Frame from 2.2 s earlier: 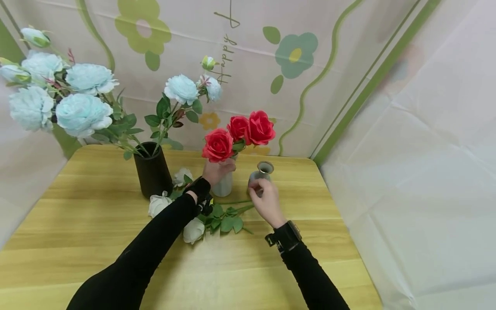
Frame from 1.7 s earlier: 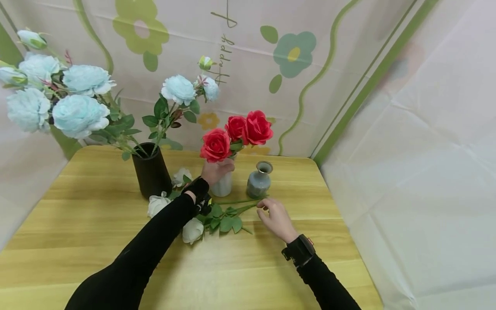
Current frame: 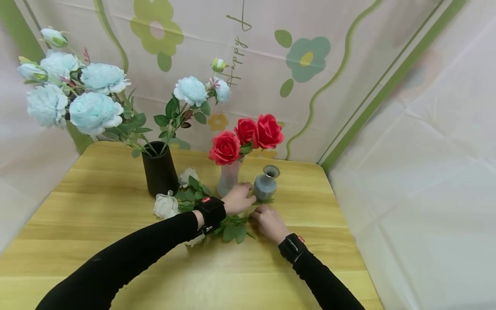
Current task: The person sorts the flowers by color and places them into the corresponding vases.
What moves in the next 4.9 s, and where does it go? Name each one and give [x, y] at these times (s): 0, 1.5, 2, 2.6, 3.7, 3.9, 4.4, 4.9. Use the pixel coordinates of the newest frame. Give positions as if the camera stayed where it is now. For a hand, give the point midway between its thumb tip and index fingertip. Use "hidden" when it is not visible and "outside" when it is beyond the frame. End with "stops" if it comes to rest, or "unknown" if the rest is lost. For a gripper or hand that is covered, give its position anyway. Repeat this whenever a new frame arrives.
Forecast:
white rose: hidden [177, 222] [189, 239] [204, 260] [246, 252] [258, 232] [297, 155] [322, 142]
left hand: [254, 193] [273, 184] stops
right hand: [251, 220] [252, 225] [260, 223] [265, 215] [276, 209] [278, 206] [279, 200] [284, 191]

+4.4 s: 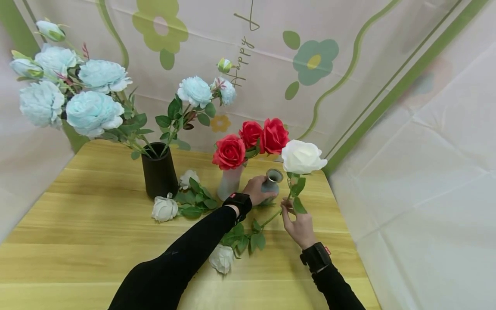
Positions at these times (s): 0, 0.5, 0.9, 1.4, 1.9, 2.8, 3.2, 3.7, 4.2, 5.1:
white rose: [301, 159] [328, 147] [364, 137] [405, 129] [400, 132] [321, 109] [316, 110] [311, 133] [321, 137] [321, 137]
right hand: [283, 206] [288, 197] [297, 189] [306, 176] [304, 170] [281, 170] [279, 169] [274, 175] [281, 182] [266, 223]

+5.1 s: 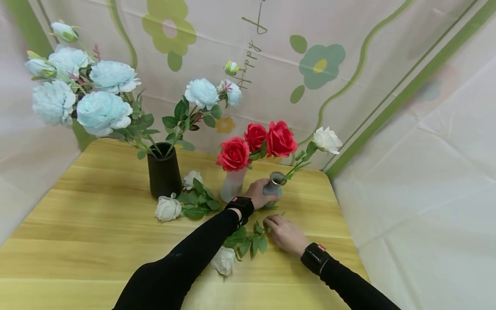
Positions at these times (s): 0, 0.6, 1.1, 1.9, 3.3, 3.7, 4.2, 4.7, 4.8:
white rose: [224, 260] [224, 260] [224, 261] [224, 264] [238, 282] [242, 280] [262, 265] [322, 229] [330, 221]
right hand: [268, 226] [266, 227] [266, 228] [268, 228] [271, 231] [271, 229] [277, 218] [288, 198] [291, 196]

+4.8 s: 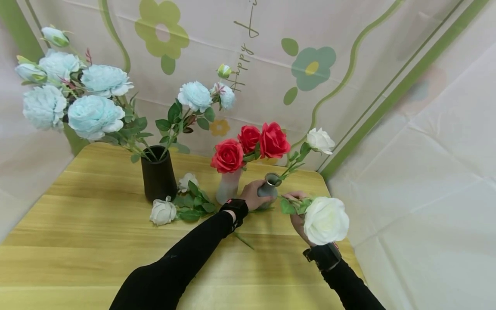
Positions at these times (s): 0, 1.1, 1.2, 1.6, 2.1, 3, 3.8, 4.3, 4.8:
white rose: [325, 220] [341, 161] [330, 149] [306, 135] [311, 127] [284, 167] stops
right hand: [285, 197] [285, 176] [283, 177] [278, 179] [276, 171] [277, 179] [260, 227] [253, 222] [259, 225]

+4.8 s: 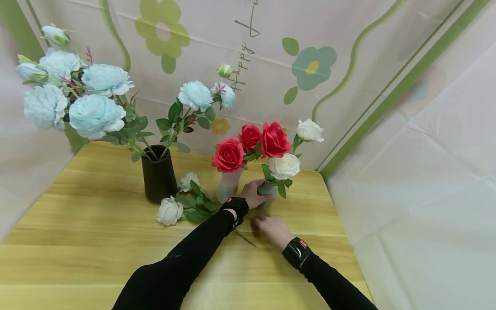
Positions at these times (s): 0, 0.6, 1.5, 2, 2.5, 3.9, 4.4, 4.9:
white rose: [170, 212] [177, 218] [183, 241] [185, 237] [192, 228] [286, 166] [304, 123] [325, 103]
right hand: [259, 224] [252, 232] [269, 239] [272, 246] [273, 253] [293, 226] [299, 211] [309, 196]

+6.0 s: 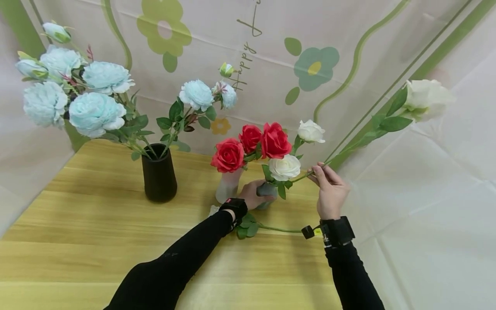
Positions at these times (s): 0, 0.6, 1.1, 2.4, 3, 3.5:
white rose: [424, 101] [378, 96] [338, 107] [334, 167] stops
white rose: [215, 211] [215, 211] [215, 211] [215, 211] [215, 211] [231, 268]
right hand: [318, 166] [298, 166] [287, 174] [270, 225] [272, 233] [280, 236]

